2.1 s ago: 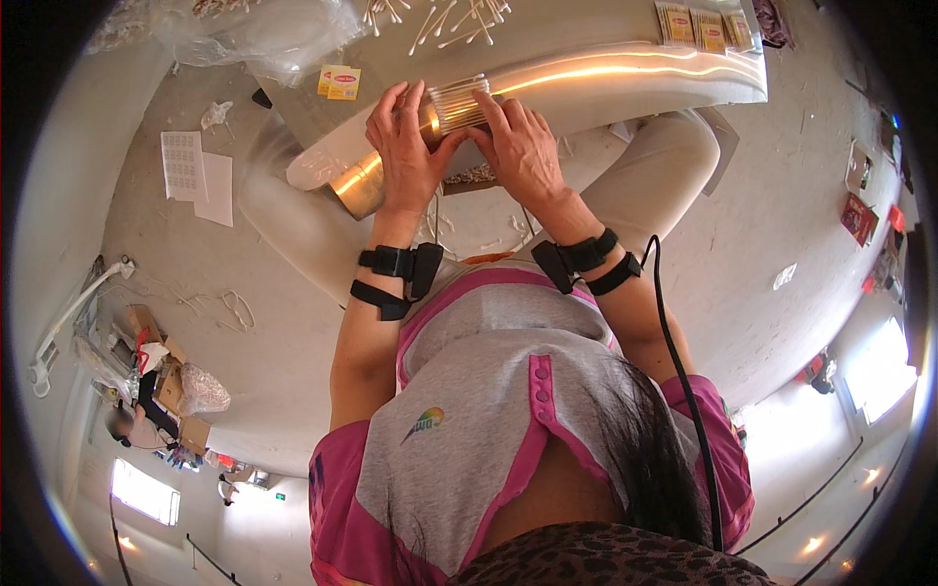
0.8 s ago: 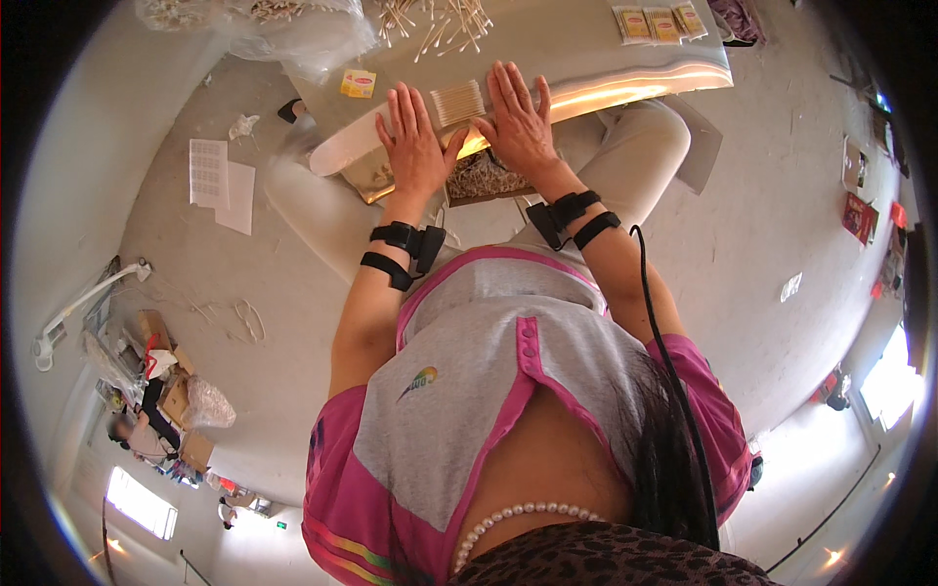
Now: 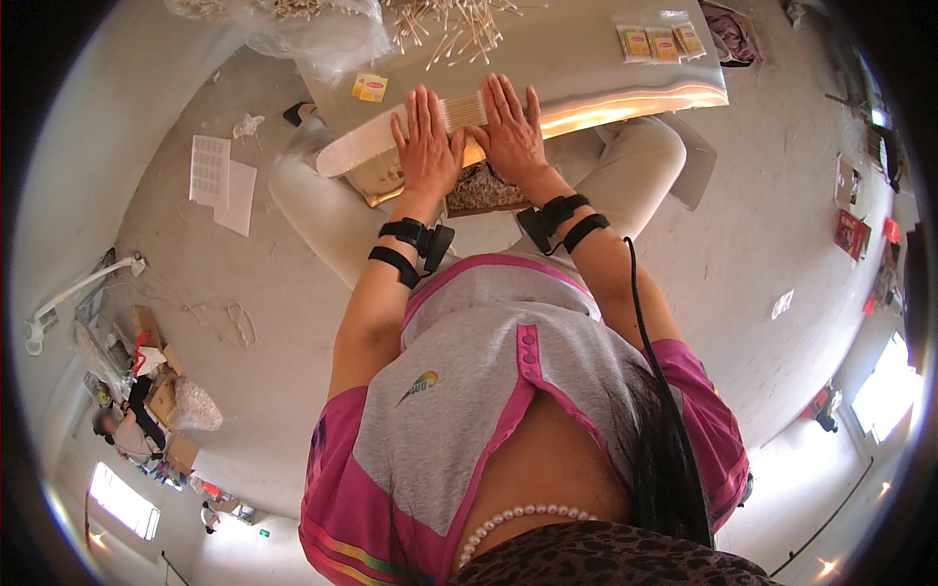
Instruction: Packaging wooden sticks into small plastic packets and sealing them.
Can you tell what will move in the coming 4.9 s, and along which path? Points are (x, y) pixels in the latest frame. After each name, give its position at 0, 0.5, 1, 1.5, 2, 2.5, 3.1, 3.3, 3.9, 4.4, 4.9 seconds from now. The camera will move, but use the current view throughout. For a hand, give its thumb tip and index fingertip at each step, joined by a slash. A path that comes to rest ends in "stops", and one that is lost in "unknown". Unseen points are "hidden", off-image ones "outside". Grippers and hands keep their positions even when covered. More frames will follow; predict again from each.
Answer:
bunch of wooden cotton swabs: (463, 111) (457, 111) (458, 112) (454, 115) (452, 114) (450, 113) (449, 119) (449, 120) (452, 111) (420, 112) (407, 118)
small yellow label card: (372, 88) (372, 88) (372, 88) (372, 88) (374, 87) (404, 87) (445, 110) (449, 111) (449, 114) (410, 119) (400, 123)
right hand: (468, 126)/(486, 82) (448, 133)/(460, 87) (448, 138)/(460, 92) (443, 140)/(460, 94) unknown

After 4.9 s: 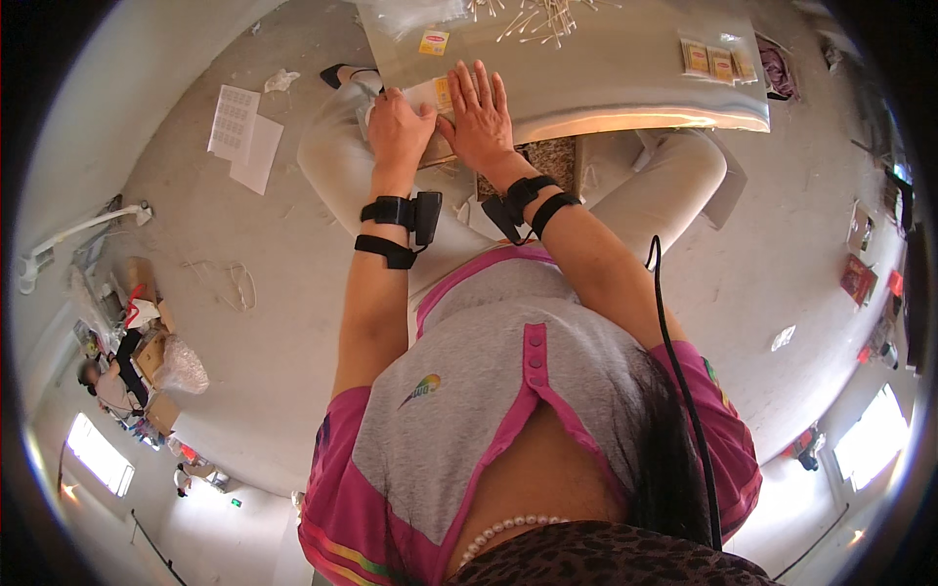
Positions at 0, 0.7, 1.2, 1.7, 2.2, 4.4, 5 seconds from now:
bunch of wooden cotton swabs: (460, 90) (442, 95) (425, 99) (415, 99) (409, 102) (395, 112) (396, 112)
small yellow label card: (456, 89) (437, 94) (420, 98) (410, 99) (405, 102) (392, 113) (392, 113)
small clear plastic packet: (368, 100) (362, 101) (364, 100) (363, 100) (365, 99) (395, 114) (396, 114)
left hand: (422, 104)/(401, 98) (404, 107)/(390, 104) (403, 107)/(395, 108) (404, 110)/(395, 108) (403, 107)/(395, 107) (380, 101)/(397, 108) (378, 105)/(404, 110)

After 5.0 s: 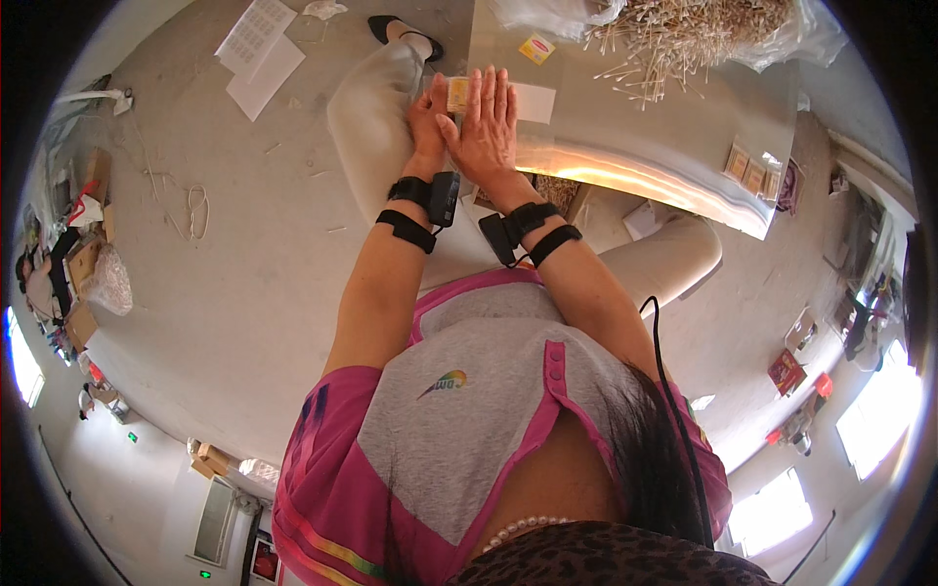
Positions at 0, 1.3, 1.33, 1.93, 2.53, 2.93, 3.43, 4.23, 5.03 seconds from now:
left hand: (435, 77)/(456, 92) (437, 74)/(453, 95) (436, 75)/(452, 95) (436, 73)/(450, 88) (490, 75)/(486, 57) (613, 94)/(611, 79) (581, 122)/(577, 117) (565, 143)/(569, 134) (564, 144)/(568, 131)

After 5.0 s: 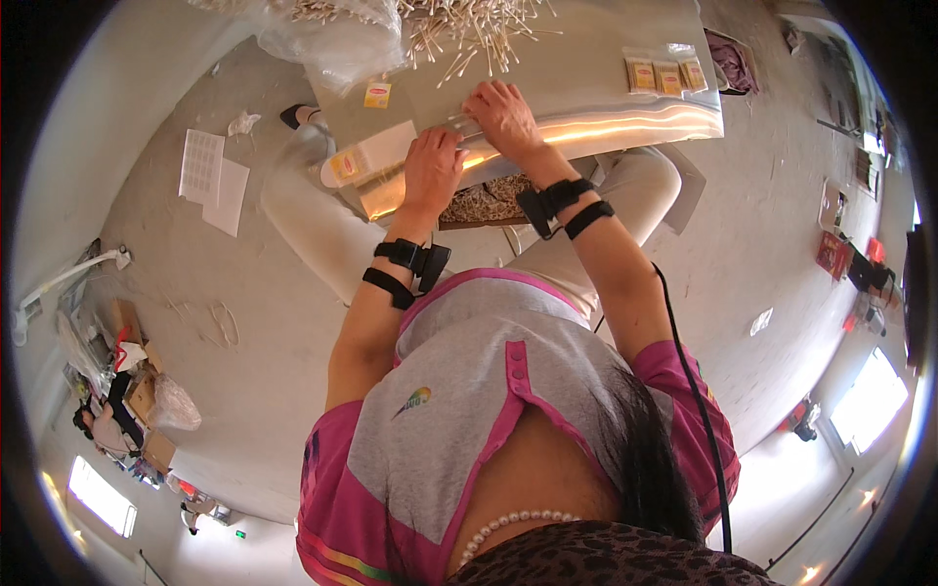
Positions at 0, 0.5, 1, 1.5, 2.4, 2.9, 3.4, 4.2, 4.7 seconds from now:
left hand: (463, 152)/(459, 139) (465, 150)/(459, 138) (464, 152)/(459, 140) (465, 152)/(460, 141) (466, 151)/(460, 139) (465, 153)/(460, 140) (465, 151)/(459, 137) (466, 144)/(462, 120) (467, 149)/(464, 127)
right hand: (471, 114)/(469, 107) (479, 61)/(474, 55) (482, 78)/(481, 74) (485, 81)/(487, 75) (540, 93)/(542, 86) (469, 75)/(466, 67) (477, 85)/(474, 82) (478, 123)/(477, 115) (486, 70)/(498, 65)

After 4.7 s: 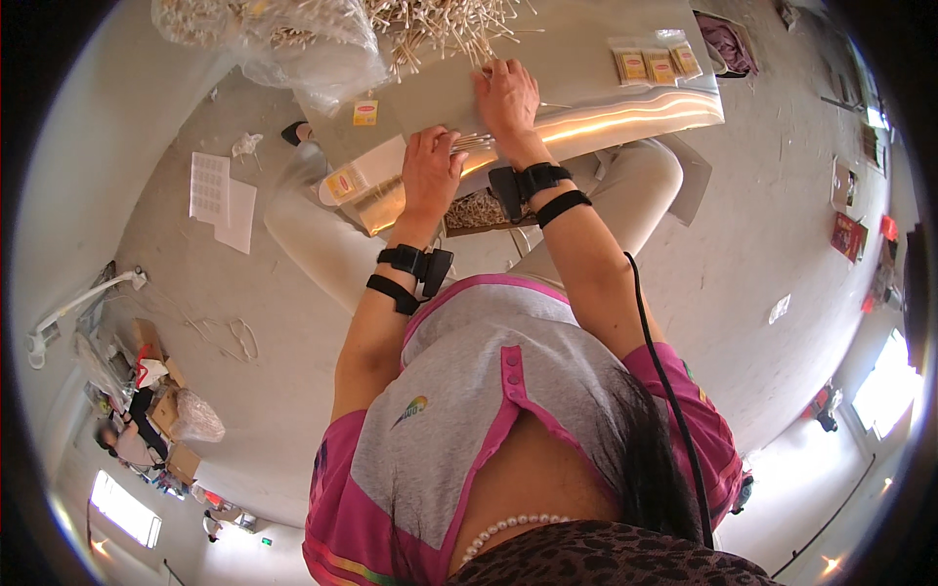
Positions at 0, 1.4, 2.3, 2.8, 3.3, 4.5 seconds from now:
right hand: (474, 75)/(486, 69) (475, 72)/(482, 67) (493, 89)/(498, 87) (535, 82)/(541, 79) (506, 84)/(512, 82) (477, 87)/(488, 84)

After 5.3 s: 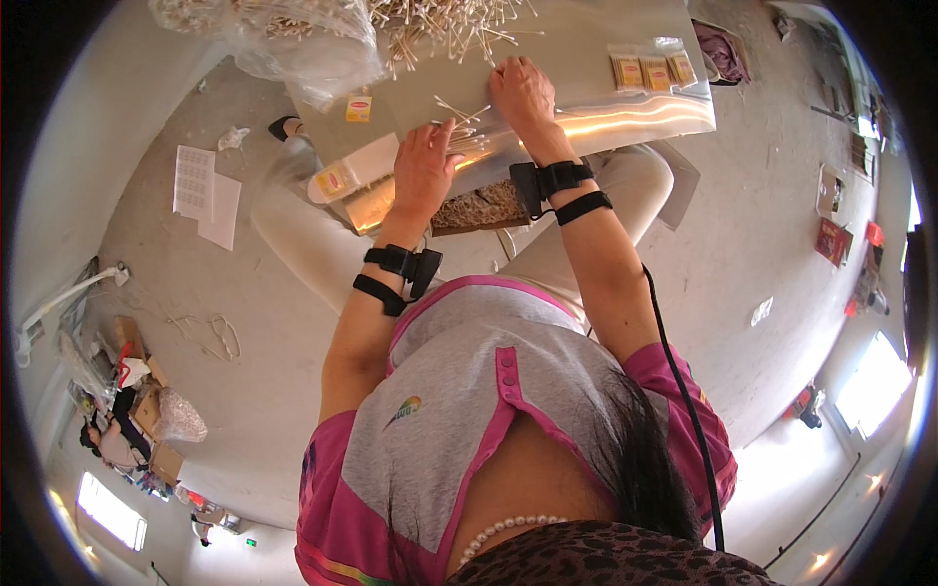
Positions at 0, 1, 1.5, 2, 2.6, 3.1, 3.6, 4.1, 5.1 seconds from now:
left hand: (459, 158)/(453, 119) (461, 158)/(455, 118) (460, 157)/(453, 119) (459, 156)/(455, 119) (455, 151)/(448, 114) (454, 152)/(446, 102) (454, 153)/(446, 100) (454, 157)/(439, 106) (464, 169)/(453, 125)
right hand: (497, 71)/(503, 72) (496, 72)/(501, 65) (489, 86)/(491, 79) (549, 120)/(547, 113) (485, 124)/(484, 114) (481, 114)/(480, 107) (473, 71)/(477, 68) (453, 81)/(456, 71) (482, 122)/(481, 114)

